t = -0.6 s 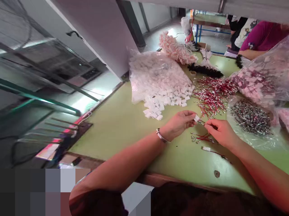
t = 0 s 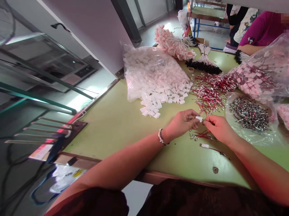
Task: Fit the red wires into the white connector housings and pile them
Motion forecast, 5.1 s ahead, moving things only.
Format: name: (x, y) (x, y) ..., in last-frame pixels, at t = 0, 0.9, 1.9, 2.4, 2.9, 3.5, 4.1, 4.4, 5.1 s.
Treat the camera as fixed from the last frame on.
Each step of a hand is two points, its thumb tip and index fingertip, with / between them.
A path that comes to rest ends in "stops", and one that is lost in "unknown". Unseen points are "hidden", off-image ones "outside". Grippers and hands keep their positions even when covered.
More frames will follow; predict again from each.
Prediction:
white connector housing: (199, 119) (200, 122) (197, 175) stops
white connector housing: hidden hidden hidden hidden hidden (195, 112) (198, 121) (198, 126) (192, 157)
red wire with metal terminals: (204, 121) (205, 124) (210, 172) stops
red wire with metal terminals: hidden hidden hidden (202, 117) (201, 116) (203, 114) (202, 122) (201, 127) (205, 158)
left hand: (200, 120)/(200, 119) (203, 124)/(199, 123) (194, 124)/(192, 124) (182, 104)/(183, 103) (186, 107)/(185, 108) (195, 112)/(194, 112) (200, 125)/(197, 122) (199, 127)/(198, 126) (178, 104)/(182, 106)
right hand: (204, 123)/(207, 129) (203, 126)/(206, 131) (204, 118)/(203, 120) (208, 119)/(207, 120) (209, 117)/(210, 120) (207, 118)/(205, 122) (206, 123)/(207, 130) (203, 128)/(206, 134) (201, 129)/(201, 132)

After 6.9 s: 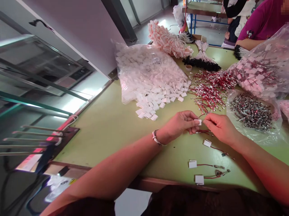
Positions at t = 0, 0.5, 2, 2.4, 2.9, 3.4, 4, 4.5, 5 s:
white connector housing: (199, 122) (197, 129) (193, 170) stops
white connector housing: hidden hidden hidden hidden (184, 109) (193, 117) (198, 127) (185, 162) (185, 162)
red wire with metal terminals: (203, 122) (202, 129) (207, 169) stops
red wire with metal terminals: hidden hidden hidden hidden hidden (202, 121) (202, 127) (200, 165) (200, 165)
left hand: (203, 123)/(198, 123) (204, 127)/(198, 128) (179, 104)/(185, 103) (174, 103)/(176, 106) (184, 107)/(181, 108) (195, 116)/(195, 116) (202, 127)/(200, 126) (186, 116)/(185, 117) (173, 102)/(177, 103)
right hand: (205, 122)/(207, 128) (202, 129)/(207, 135) (203, 132)/(205, 135) (204, 134)/(204, 134) (205, 127)/(206, 130) (206, 122)/(205, 126) (204, 127)/(206, 134) (206, 132)/(207, 131) (206, 129)/(207, 133)

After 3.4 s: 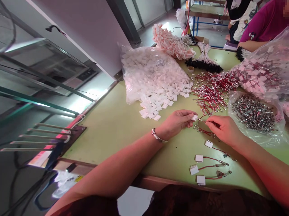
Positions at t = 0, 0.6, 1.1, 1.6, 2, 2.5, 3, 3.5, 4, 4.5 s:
white connector housing: (195, 118) (200, 128) (187, 162) stops
white connector housing: hidden hidden hidden hidden hidden (194, 117) (197, 120) (201, 125) (201, 131) (197, 139)
red wire with metal terminals: (204, 121) (204, 128) (201, 165) stops
red wire with metal terminals: hidden hidden hidden (203, 127) (207, 120) (204, 122) (205, 122) (205, 125) (205, 132) (204, 141)
left hand: (196, 116)/(197, 116) (203, 127)/(202, 127) (188, 117)/(187, 117) (175, 103)/(179, 104) (172, 108)/(176, 109) (195, 113)/(197, 113) (199, 117)/(196, 119) (203, 124)/(200, 124) (205, 131)/(201, 130) (194, 132)/(196, 124)
right hand: (208, 123)/(207, 127) (206, 128)/(207, 134) (207, 133)/(209, 132) (208, 129)/(209, 134) (211, 126)/(210, 127) (209, 125)/(209, 130) (211, 124)/(210, 128) (208, 126)/(211, 132) (207, 131)/(209, 136) (204, 140)/(207, 147)

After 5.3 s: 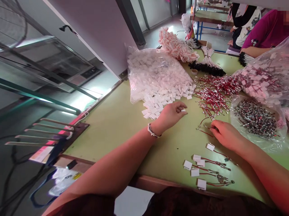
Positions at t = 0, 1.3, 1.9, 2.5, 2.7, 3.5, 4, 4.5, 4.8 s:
white connector housing: (184, 110) (202, 134) (200, 144) stops
white connector housing: hidden hidden (178, 109) (197, 122) (197, 122) (198, 123) (200, 131) (200, 149) (200, 145)
red wire with metal terminals: (208, 128) (206, 134) (212, 149) stops
red wire with metal terminals: hidden hidden hidden (205, 125) (205, 125) (205, 128) (205, 134) (206, 150) (211, 150)
red wire with metal terminals: hidden hidden hidden (205, 118) (205, 118) (205, 118) (205, 118) (206, 118) (201, 125)
left hand: (186, 113)/(187, 111) (209, 135)/(205, 136) (179, 110)/(181, 111) (199, 126)/(199, 122) (199, 126)/(198, 122) (200, 128)/(198, 122) (202, 137)/(200, 131) (197, 120)/(204, 123) (202, 123)/(200, 128)
right hand: (213, 128)/(212, 132) (208, 134)/(209, 140) (205, 132)/(205, 134) (208, 127)/(207, 131) (208, 128)/(208, 133) (209, 131)/(209, 137) (205, 136)/(207, 141) (208, 146)/(208, 154) (237, 114)/(236, 120)

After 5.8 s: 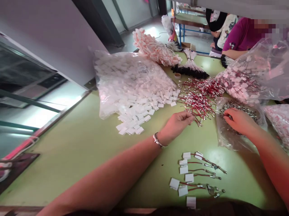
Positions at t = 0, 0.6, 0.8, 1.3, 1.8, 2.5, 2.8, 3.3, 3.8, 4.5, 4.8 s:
red wire with metal terminals: (193, 119) (194, 119) (195, 119) (195, 120) (198, 127) (188, 148) (183, 162) stops
red wire with metal terminals: hidden hidden hidden hidden hidden hidden (192, 115) (197, 122) (196, 121) (194, 118) (194, 118)
small glass fuse: hidden (199, 117) (198, 121) (199, 121) (200, 127) (201, 160) stops
left hand: (194, 117)/(193, 123) (195, 119)/(193, 124) (195, 120)/(193, 124) (196, 120)/(194, 126) (197, 130)/(196, 132) (206, 167)/(192, 161) (191, 117)/(184, 124) (197, 123)/(197, 123) (200, 127)/(196, 129) (194, 116)/(193, 120) (195, 116)/(193, 121)
right hand: (225, 116)/(224, 118) (202, 120)/(200, 122) (201, 122)/(199, 125) (202, 121)/(200, 124) (204, 127)/(205, 132) (211, 115)/(204, 114) (199, 119)/(201, 119) (200, 124)/(201, 125) (227, 114)/(225, 113) (225, 115)/(225, 117) (220, 114)/(222, 115)

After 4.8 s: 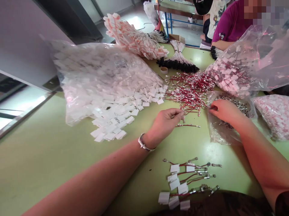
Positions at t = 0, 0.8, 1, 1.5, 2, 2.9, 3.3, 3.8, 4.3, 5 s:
red wire with metal terminals: (184, 116) (183, 116) (185, 117) (188, 126) (190, 138) (185, 137) stops
red wire with metal terminals: (188, 125) (188, 125) (188, 125) (189, 125) (189, 124) (187, 123) (187, 124) (189, 121) (186, 119) (188, 125)
small glass fuse: hidden (215, 104) (197, 114) (192, 124) (195, 137) stops
small glass fuse: hidden hidden hidden hidden hidden hidden (224, 107) (194, 119) (192, 117) (191, 125)
left hand: (184, 114)/(184, 119) (185, 117)/(185, 121) (187, 119)/(187, 122) (187, 125)/(190, 126) (193, 132)/(185, 136) (185, 120)/(186, 122) (186, 121)/(187, 124) (190, 121)/(189, 128) (186, 119)/(186, 125) (187, 127)/(186, 129)
right hand: (212, 110)/(214, 110) (217, 105)/(217, 107) (200, 115)/(199, 117) (193, 126)/(195, 131) (198, 123)/(199, 126) (223, 108)/(221, 107) (221, 107)/(220, 110) (196, 121)/(195, 120) (196, 119)/(191, 119) (194, 126)/(193, 132)

